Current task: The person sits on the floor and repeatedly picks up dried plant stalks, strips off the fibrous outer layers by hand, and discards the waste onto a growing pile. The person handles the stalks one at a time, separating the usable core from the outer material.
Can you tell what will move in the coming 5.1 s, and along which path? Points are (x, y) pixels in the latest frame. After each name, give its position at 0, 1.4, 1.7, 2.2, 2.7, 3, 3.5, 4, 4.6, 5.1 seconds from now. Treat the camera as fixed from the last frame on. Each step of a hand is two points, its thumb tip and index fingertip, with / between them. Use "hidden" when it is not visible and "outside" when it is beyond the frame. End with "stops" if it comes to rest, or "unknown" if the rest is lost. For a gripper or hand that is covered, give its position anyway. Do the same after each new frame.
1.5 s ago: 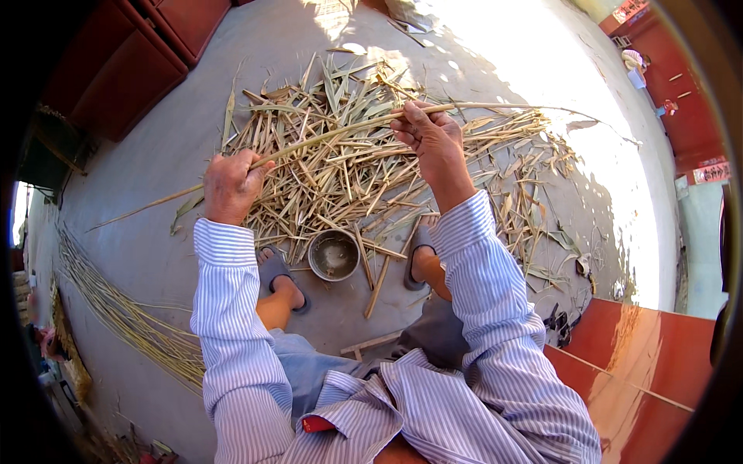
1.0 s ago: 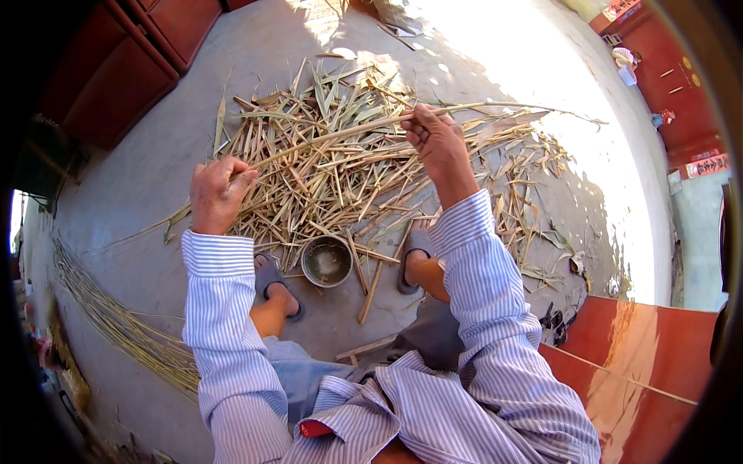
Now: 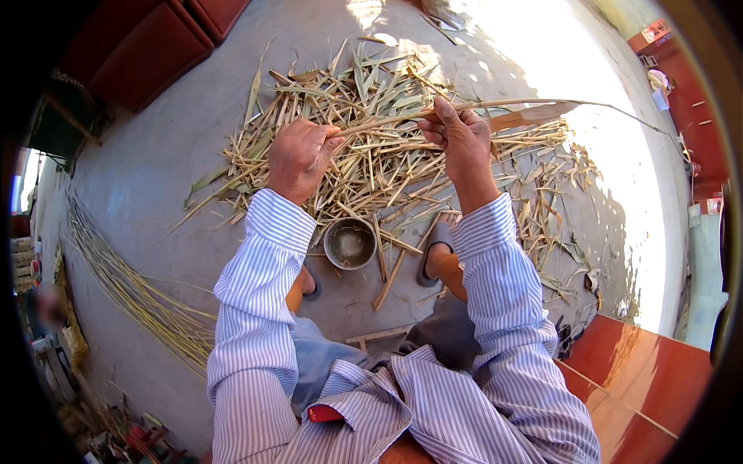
long dried plant stalk: (371, 123) (390, 123) (393, 118) (417, 119) (405, 119) (411, 116) (411, 119) (408, 118) (395, 116) (401, 116)
left hand: (345, 145)/(336, 132) (342, 140)/(334, 133) (284, 151)/(278, 146) (381, 113)/(374, 109) (342, 124)/(327, 108) (360, 125)/(359, 123) (373, 134)/(363, 124) (385, 125)/(372, 115) (374, 126)/(367, 117) (387, 122)/(377, 113)
right hand: (442, 101)/(435, 108) (449, 104)/(439, 107) (502, 107)/(494, 111) (461, 101)/(456, 112) (485, 103)/(479, 113) (488, 103)/(482, 114) (489, 103)/(483, 117) (451, 104)/(441, 112) (432, 114)/(424, 110) (444, 108)/(435, 111)

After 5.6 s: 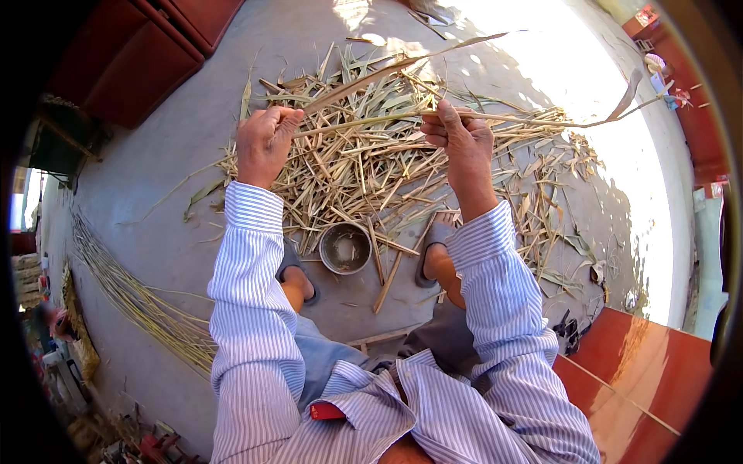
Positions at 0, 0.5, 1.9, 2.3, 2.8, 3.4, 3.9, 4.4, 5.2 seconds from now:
long dried plant stalk: (360, 122) (361, 123) (368, 126) (375, 114) (380, 123) (392, 126) (383, 149) (386, 122) (387, 105)
left hand: (309, 117)/(298, 117) (269, 100)/(268, 105) (279, 96)/(270, 96) (341, 134)/(331, 132) (375, 136)/(366, 132) (370, 139)/(360, 135) (321, 109)/(317, 110) (376, 131)/(364, 123) (300, 84)/(293, 85)

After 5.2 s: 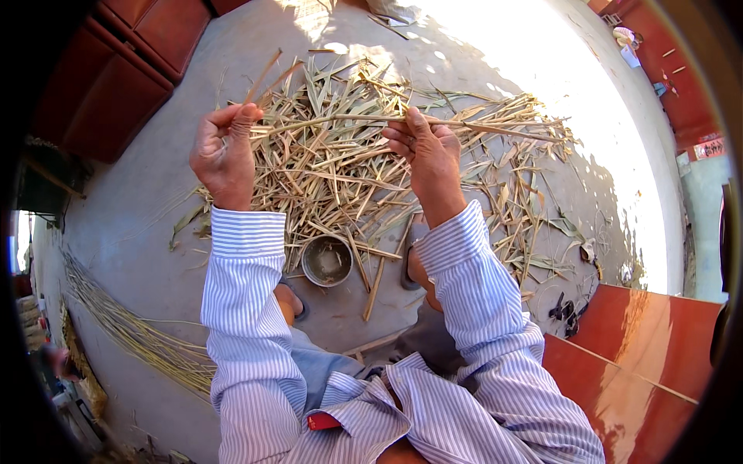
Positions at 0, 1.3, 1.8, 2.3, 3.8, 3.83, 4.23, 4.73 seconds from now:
long dried plant stalk: (342, 117) (343, 143) (333, 139) (338, 145) (306, 186) (304, 188) (291, 184) (277, 187)
left hand: (253, 109)/(248, 111) (328, 159)/(315, 151) (280, 161)/(273, 166) (320, 170)/(304, 162) (347, 174)/(340, 170) (346, 174)/(340, 171) (304, 187)/(291, 188) (298, 183)/(293, 183)
right hand: (413, 109)/(401, 118) (396, 110)/(387, 121) (462, 99)/(455, 108) (460, 99)/(452, 104) (434, 104)/(427, 110) (430, 105)/(423, 111) (426, 104)/(423, 114) (409, 120)/(407, 118)

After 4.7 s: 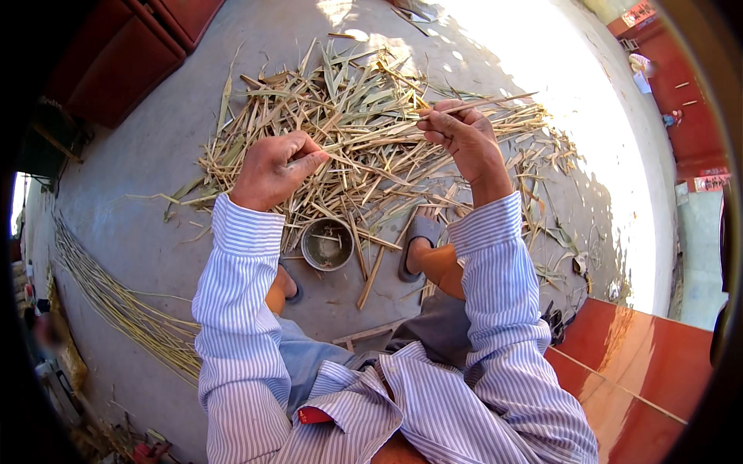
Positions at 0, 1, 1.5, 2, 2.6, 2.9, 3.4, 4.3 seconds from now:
long dried plant stalk: (296, 159) (185, 226) hidden hidden hidden hidden hidden hidden
dried stalk with husk: hidden hidden hidden hidden hidden (427, 168) (429, 165) (474, 162)
left hand: (319, 157)/(313, 156) (226, 214)/(224, 214) (185, 357)/(183, 358) (198, 243)/(190, 234) (315, 258)/(312, 234) (310, 257)/(304, 238) (312, 258)/(301, 246) (300, 263)/(296, 242)
right hand: (437, 110)/(434, 107) (484, 100)/(474, 98) (478, 100)/(468, 93) (465, 199)/(462, 198) (428, 174)/(425, 171) (426, 168)/(424, 166) (437, 158)/(435, 158) (475, 153)/(474, 151)

